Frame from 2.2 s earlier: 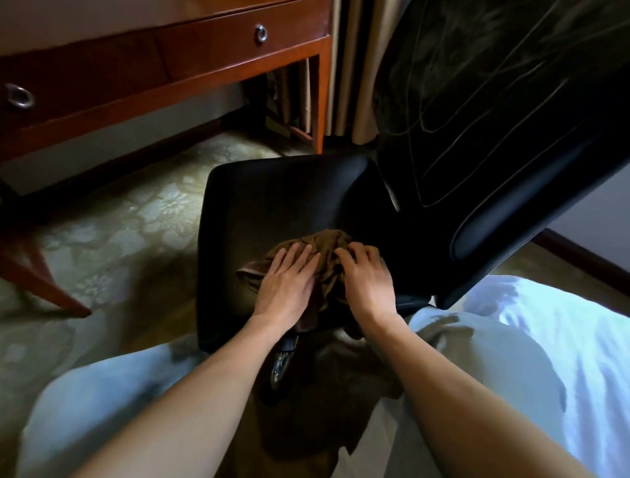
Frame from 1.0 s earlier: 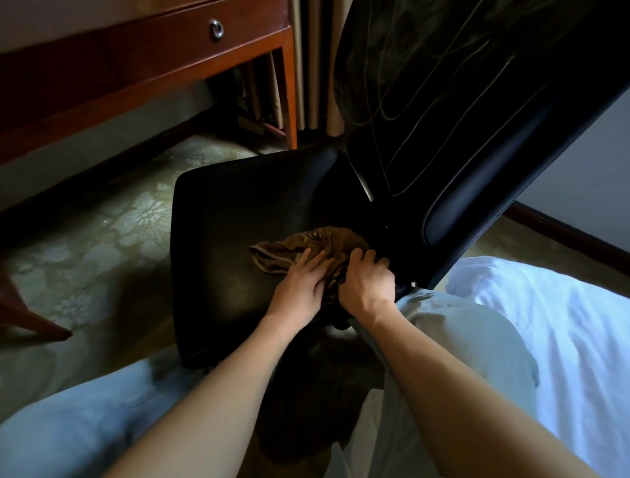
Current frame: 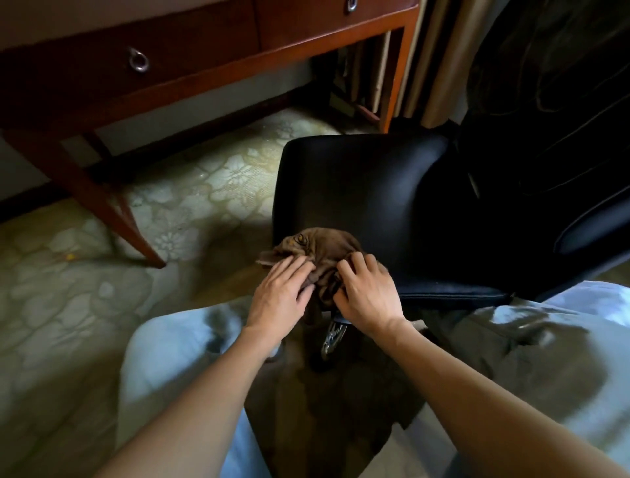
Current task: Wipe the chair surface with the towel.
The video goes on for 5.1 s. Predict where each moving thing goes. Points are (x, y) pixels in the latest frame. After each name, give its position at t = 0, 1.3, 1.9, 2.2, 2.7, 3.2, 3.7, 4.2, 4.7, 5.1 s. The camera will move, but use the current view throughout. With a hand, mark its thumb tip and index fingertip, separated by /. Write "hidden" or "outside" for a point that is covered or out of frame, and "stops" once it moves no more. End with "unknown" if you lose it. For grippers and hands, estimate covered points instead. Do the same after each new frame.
brown towel: (321, 258) (320, 318) (390, 278) (379, 279) (380, 282) (444, 260) (421, 273) (391, 288) (411, 251) (446, 180)
left hand: (310, 289)/(308, 264) (300, 291)/(302, 283) (377, 247)/(360, 251) (373, 278)/(366, 261) (369, 286)/(370, 261) (437, 246)/(448, 229) (414, 262)/(419, 244) (380, 275)/(392, 266) (397, 226)/(408, 213) (422, 171)/(435, 155)
right hand: (342, 291)/(346, 275) (337, 308)/(354, 300) (431, 241)/(442, 245) (390, 290)/(400, 263) (394, 284)/(399, 257) (472, 262)/(477, 244) (442, 274)/(447, 256) (408, 295)/(408, 279) (431, 244)/(435, 229) (462, 182)/(461, 165)

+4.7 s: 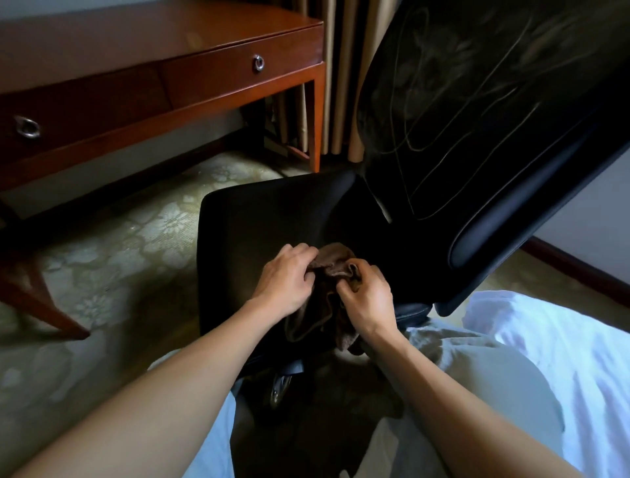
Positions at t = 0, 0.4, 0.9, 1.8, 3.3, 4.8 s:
brown towel: (325, 291) (350, 218) (353, 231) (326, 312) (265, 299) (306, 319)
black leather office chair: (397, 225) (397, 225) (397, 225) (397, 225) (384, 221) (367, 201)
left hand: (309, 269)/(318, 254) (328, 212)/(337, 197) (341, 229)/(345, 223) (312, 313)/(313, 290) (248, 231)/(251, 239) (273, 250)/(254, 236)
right hand: (341, 282)/(344, 266) (364, 219)/(362, 203) (372, 229)/(365, 214) (346, 319)/(341, 295) (271, 244)/(277, 234) (281, 258)/(293, 235)

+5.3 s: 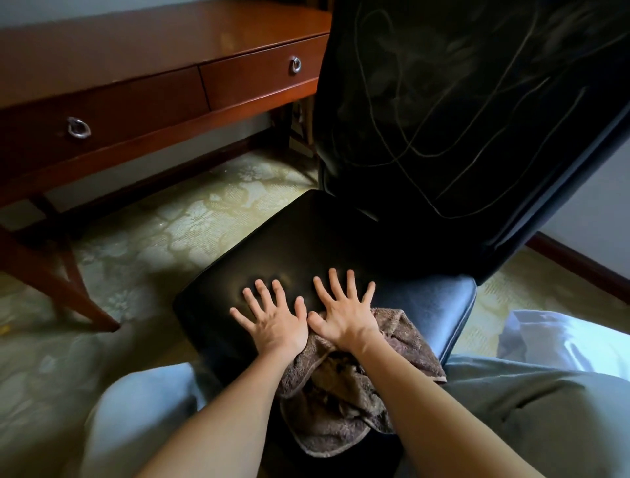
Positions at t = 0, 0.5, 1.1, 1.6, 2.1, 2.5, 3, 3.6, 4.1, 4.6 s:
brown towel: (343, 376) (337, 412) (334, 414) (327, 414) (327, 401) (339, 369) (387, 274) (487, 182) (626, 35) (624, 49)
left hand: (298, 298)/(274, 281) (289, 321)/(263, 302) (288, 327)/(262, 304) (284, 322)/(263, 302) (300, 322)/(296, 313) (330, 308)/(312, 322) (371, 227)/(368, 217) (483, 138)/(470, 113) outside outside
right hand: (310, 309)/(317, 277) (301, 337)/(310, 297) (306, 333)/(315, 310) (316, 362)/(322, 332) (320, 333)/(328, 334) (341, 287)/(344, 289) (377, 244)/(397, 205) (510, 136)/(541, 112) outside (627, 23)/outside

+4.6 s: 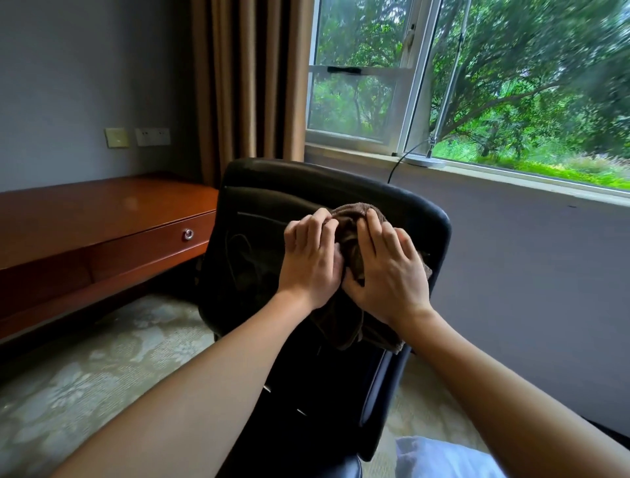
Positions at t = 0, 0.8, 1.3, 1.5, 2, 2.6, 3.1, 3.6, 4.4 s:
brown towel: (352, 276) (340, 298) (327, 327) (322, 338) (315, 358) (314, 381) (313, 403) (311, 409) (312, 378)
left hand: (337, 248)/(333, 224) (337, 285)/(333, 251) (321, 322)/(316, 290) (316, 333)/(311, 302) (308, 357)/(299, 333) (297, 382)/(283, 367) (286, 407)/(285, 388) (282, 429)/(287, 398) (295, 378)/(274, 341)
right hand: (348, 264)/(369, 220) (336, 300)/(346, 253) (320, 331)/(328, 290) (314, 347)/(321, 303) (307, 377)/(307, 334) (301, 397)/(293, 364) (300, 417)/(286, 391) (302, 417)/(292, 403) (312, 369)/(297, 346)

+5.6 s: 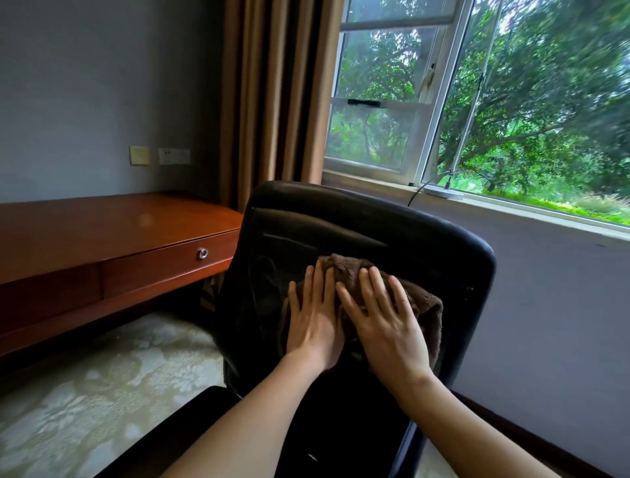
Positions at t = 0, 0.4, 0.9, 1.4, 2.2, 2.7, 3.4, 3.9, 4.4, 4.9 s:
brown towel: (356, 307) (342, 284) (317, 263) (290, 245) (262, 244) (281, 245) (336, 272) (401, 304) (422, 335) (382, 320)
left hand: (344, 310)/(326, 265) (336, 285)/(316, 242) (307, 264)/(287, 224) (273, 247)/(260, 212) (241, 240)/(234, 217) (268, 239)/(258, 210) (324, 277)/(326, 233) (389, 301)/(392, 250) (433, 337)/(406, 280) (377, 312)/(359, 273)
right hand: (356, 326)/(350, 280) (348, 300)/(334, 256) (319, 270)/(307, 237) (287, 258)/(277, 224) (253, 244)/(244, 220) (279, 247)/(273, 221) (351, 285)/(345, 248) (421, 315)/(417, 271) (434, 359)/(431, 305) (398, 333)/(387, 288)

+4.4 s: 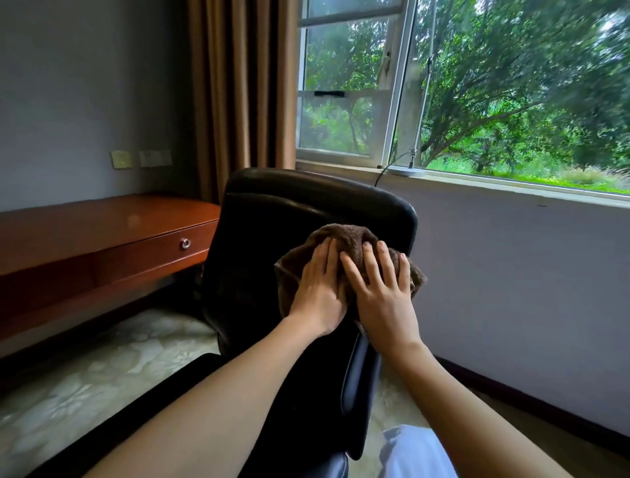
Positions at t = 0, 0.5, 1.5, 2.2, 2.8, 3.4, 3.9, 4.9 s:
brown towel: (346, 278) (320, 272) (244, 269) (227, 298) (228, 330) (240, 355) (262, 377) (291, 361)
left hand: (354, 277)/(331, 235) (316, 267)/(301, 237) (234, 266)/(220, 244) (212, 302)/(200, 283) (218, 341)/(206, 321) (227, 367)/(222, 346) (244, 387)/(243, 370) (271, 371)/(260, 341)
right hand: (360, 297)/(351, 253) (332, 280)/(322, 246) (240, 268)/(230, 242) (221, 303)/(207, 278) (225, 343)/(207, 317) (240, 368)/(220, 342) (263, 388)/(248, 367) (294, 364)/(285, 342)

